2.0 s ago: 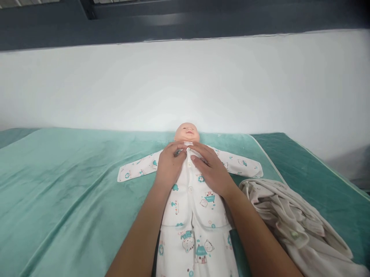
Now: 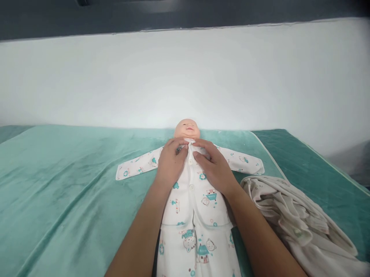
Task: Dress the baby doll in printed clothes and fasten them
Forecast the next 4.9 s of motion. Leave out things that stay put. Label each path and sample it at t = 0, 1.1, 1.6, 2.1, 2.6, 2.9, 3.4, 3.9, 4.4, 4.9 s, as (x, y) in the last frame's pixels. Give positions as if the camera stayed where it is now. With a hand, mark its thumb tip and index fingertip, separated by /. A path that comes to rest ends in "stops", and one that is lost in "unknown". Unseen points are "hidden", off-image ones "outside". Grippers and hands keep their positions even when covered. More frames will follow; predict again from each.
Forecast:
left hand: (185, 147)/(191, 145) (186, 148)/(190, 152) (188, 145)/(194, 149) (188, 159)/(192, 160) (190, 165)/(196, 161) (190, 164)/(196, 162) (191, 164)/(194, 164) (194, 163)/(197, 164) (193, 168)/(195, 179) (192, 190)/(197, 187)
right hand: (196, 154)/(192, 146) (196, 154)/(192, 150) (197, 154)/(193, 144) (201, 150)/(197, 162) (206, 166)/(196, 166) (204, 166)/(195, 167) (202, 169)/(190, 167) (201, 172)/(197, 168) (207, 166)/(204, 177) (203, 177)/(199, 195)

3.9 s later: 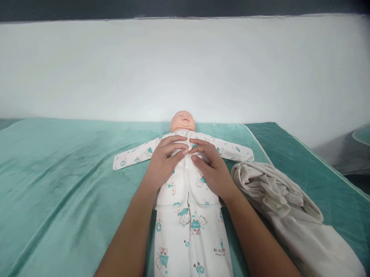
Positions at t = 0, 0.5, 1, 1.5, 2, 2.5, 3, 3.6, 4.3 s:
left hand: (187, 150)/(191, 151) (187, 153)/(189, 164) (185, 174)/(190, 171) (186, 175)/(189, 172) (187, 175)/(188, 173) (187, 174)/(187, 174) (188, 176)/(190, 170) (188, 174)/(186, 173) (191, 166)/(197, 166)
right hand: (194, 157)/(190, 154) (200, 152)/(197, 162) (195, 161)/(192, 178) (198, 159)/(190, 170) (194, 165)/(187, 176) (196, 160)/(192, 175) (194, 164)/(186, 173) (195, 165)/(188, 179) (196, 158)/(195, 150)

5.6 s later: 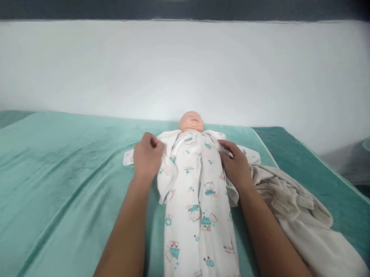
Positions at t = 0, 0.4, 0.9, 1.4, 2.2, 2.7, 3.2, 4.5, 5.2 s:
baby doll: (191, 123) (191, 123) (191, 123) (191, 123) (190, 125) (205, 119) (201, 121) (196, 119) (192, 122)
printed baby shirt: (168, 169) (160, 175) (162, 177) (159, 171) (162, 178) (164, 173) (163, 175) (224, 163) (228, 169)
left hand: (158, 144)/(157, 145) (159, 142)/(158, 137) (165, 141)/(168, 139) (153, 142)/(157, 139) (155, 141)/(158, 146) (147, 144)/(154, 143) (153, 144)/(154, 142) (170, 142)/(181, 136) (219, 148)/(219, 147)
right hand: (220, 152)/(218, 143) (221, 151)/(218, 143) (209, 138)/(202, 135) (222, 138)/(214, 140) (165, 149)/(162, 146) (175, 137)/(173, 139) (170, 139)/(166, 138) (227, 143)/(223, 134) (227, 142)/(224, 136)

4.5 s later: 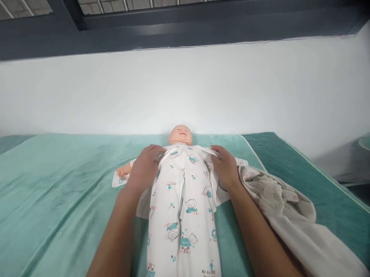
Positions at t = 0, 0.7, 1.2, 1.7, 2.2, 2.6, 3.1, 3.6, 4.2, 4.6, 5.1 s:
baby doll: (181, 137) (181, 137) (171, 137) (162, 134) (162, 136) (163, 139) (168, 201) stops
printed baby shirt: (213, 178) (218, 184) (214, 183) (209, 182) (211, 190) stops
printed baby pants: (180, 212) (180, 212) (180, 212) (180, 212) (180, 212) (180, 212) (171, 219) (171, 225) (171, 230) (172, 231) (177, 243)
left hand: (156, 162)/(168, 155) (208, 162)/(209, 161) (203, 163)/(206, 163) (195, 154)/(199, 154) (197, 155)/(202, 154) (206, 158)/(209, 153) (153, 159)/(154, 154) (163, 165)/(166, 160) (160, 164)/(160, 166) (155, 162)/(155, 164) (151, 182)/(150, 183)
right hand: (215, 157)/(211, 148) (216, 155)/(213, 149) (218, 156)/(216, 150) (222, 158)/(218, 150) (227, 155)/(232, 147) (232, 154)/(235, 146) (193, 158)/(192, 151) (177, 171)/(178, 154) (179, 169)/(189, 177) (186, 168)/(204, 176) (192, 195)/(203, 195)

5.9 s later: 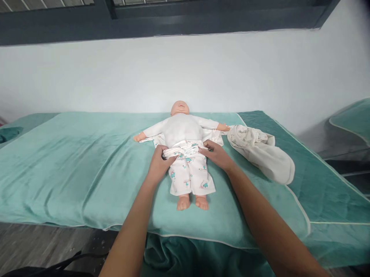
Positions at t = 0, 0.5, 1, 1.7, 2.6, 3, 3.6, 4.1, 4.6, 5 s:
printed baby pants: (189, 168) (189, 170) (187, 172) (190, 178) (189, 180) (191, 179) (192, 231) (182, 230) (189, 217) hidden
left hand: (175, 156)/(169, 153) (170, 158)/(168, 157) (170, 157)/(169, 156) (185, 191)/(176, 169) (194, 222)/(178, 180) (182, 196)/(176, 178) (175, 222)/(170, 230) (139, 276)/(134, 232) (156, 184)/(136, 182) unknown
right hand: (199, 150)/(206, 152) (196, 165)/(201, 155) (195, 159)/(203, 163) (201, 173)/(203, 175) (196, 204)/(202, 179) (197, 193)/(205, 180) (206, 225)/(213, 225) (213, 195)/(241, 199) (209, 190)/(221, 166) unknown

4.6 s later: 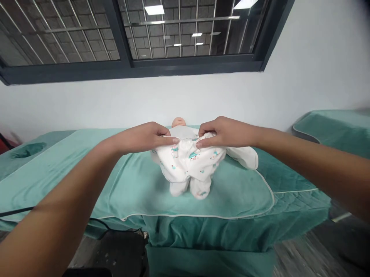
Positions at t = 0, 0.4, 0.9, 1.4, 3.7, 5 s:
baby doll: (182, 132) (182, 132) (182, 132) hidden (131, 140) (148, 134)
printed baby pants: (190, 162) (190, 164) (193, 166) (184, 159) (163, 168) hidden
left hand: (178, 144)/(166, 150) (192, 142)/(184, 143) (172, 135)/(157, 143) (189, 109)/(184, 103) (125, 140)/(128, 145) (196, 134)/(199, 133)
right hand: (196, 147)/(202, 143) (198, 138)/(202, 134) (212, 137)/(231, 139) unknown

